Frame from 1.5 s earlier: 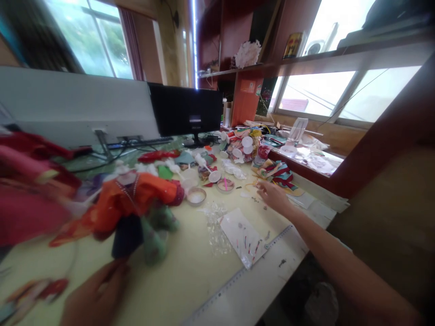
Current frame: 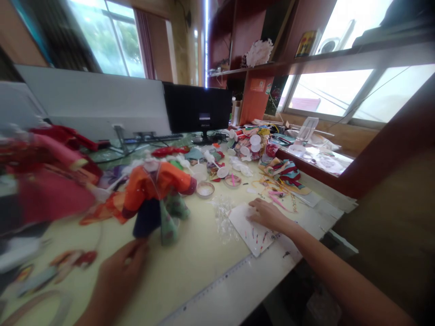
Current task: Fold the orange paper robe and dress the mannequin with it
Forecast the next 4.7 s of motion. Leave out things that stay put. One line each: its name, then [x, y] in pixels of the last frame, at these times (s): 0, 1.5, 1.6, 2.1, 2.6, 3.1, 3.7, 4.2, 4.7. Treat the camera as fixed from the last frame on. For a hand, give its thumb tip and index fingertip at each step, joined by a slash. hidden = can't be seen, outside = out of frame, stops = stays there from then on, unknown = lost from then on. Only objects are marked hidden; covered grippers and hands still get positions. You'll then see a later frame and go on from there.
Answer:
white card of small ornaments: [251, 228] [254, 212] stops
right hand: [251, 217]/[249, 208] [260, 193]/[259, 193] [266, 203]/[263, 205] [270, 217]/[271, 222] [269, 219]/[269, 224] [269, 216]/[270, 221] [270, 218]/[269, 221] [269, 217]/[270, 222] [273, 214]/[273, 217]

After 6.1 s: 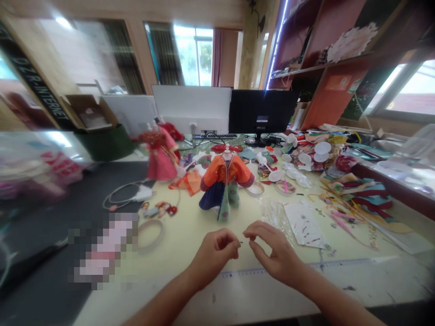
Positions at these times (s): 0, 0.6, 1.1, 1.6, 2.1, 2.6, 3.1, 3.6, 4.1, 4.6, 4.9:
left hand: [240, 243]/[240, 249] [235, 245]/[236, 255] [231, 234]/[233, 243] [213, 167]/[216, 166] [224, 156]/[228, 151] [223, 157]/[227, 152] [223, 157]/[228, 151] [224, 156]/[229, 151] [225, 156]/[230, 152] [227, 153]/[229, 154] [228, 151]/[229, 153]
right hand: [254, 243]/[245, 239] [242, 245]/[241, 248] [240, 237]/[242, 244] [241, 175]/[237, 177] [231, 157]/[227, 159] [229, 155]/[226, 159] [230, 156]/[227, 160] [230, 158]/[227, 161] [230, 156]/[228, 160] stops

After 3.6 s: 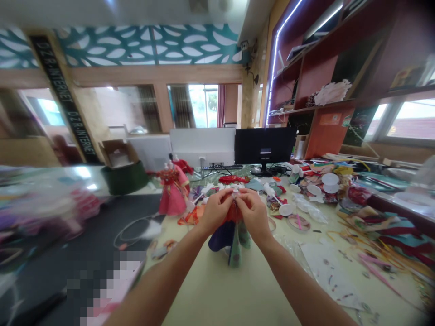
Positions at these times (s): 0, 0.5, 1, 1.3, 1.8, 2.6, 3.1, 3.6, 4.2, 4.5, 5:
right hand: [239, 197]/[236, 200] [239, 195]/[237, 199] [240, 195]/[237, 199] [240, 194]/[237, 198] [242, 195]/[237, 198] [245, 201]/[238, 195] [246, 201]/[240, 197] [246, 197]/[243, 193] [243, 194]/[245, 191] [244, 194]/[245, 190] [248, 195]/[248, 191]

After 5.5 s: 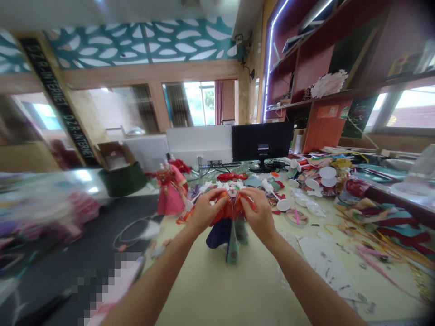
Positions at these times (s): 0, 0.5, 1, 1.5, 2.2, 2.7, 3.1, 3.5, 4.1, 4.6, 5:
left hand: [227, 198]/[228, 191] [208, 207]/[210, 210] [202, 206]/[200, 201] [203, 209]/[201, 205] [229, 207]/[230, 185] [230, 209]/[230, 186] [231, 212]/[222, 183] [231, 212]/[220, 184] [209, 232]/[195, 209] [203, 249]/[196, 232] [202, 250]/[198, 237]
right hand: [244, 198]/[239, 193] [261, 203]/[260, 200] [265, 204]/[269, 199] [266, 209]/[269, 203] [238, 203]/[237, 186] [237, 203]/[236, 189] [235, 205]/[236, 191] [235, 205]/[234, 190] [261, 221]/[264, 204] [305, 289]/[298, 269] [307, 279]/[299, 278]

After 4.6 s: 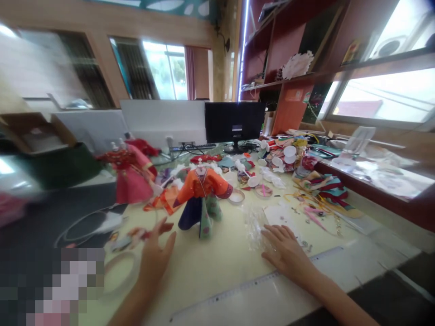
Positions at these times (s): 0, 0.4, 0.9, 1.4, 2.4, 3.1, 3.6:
small ornamental pin: hidden hidden hidden hidden hidden [139, 229] [197, 243]
left hand: [173, 233]/[165, 217] [172, 234]/[168, 222] [156, 228]/[151, 220] [129, 228]/[127, 221] [66, 263]/[74, 253] [136, 230]/[140, 234] [197, 242]/[198, 247]
right hand: [267, 248]/[262, 233] [269, 240]/[263, 240] [284, 233]/[278, 233] [270, 237]/[270, 233] unknown

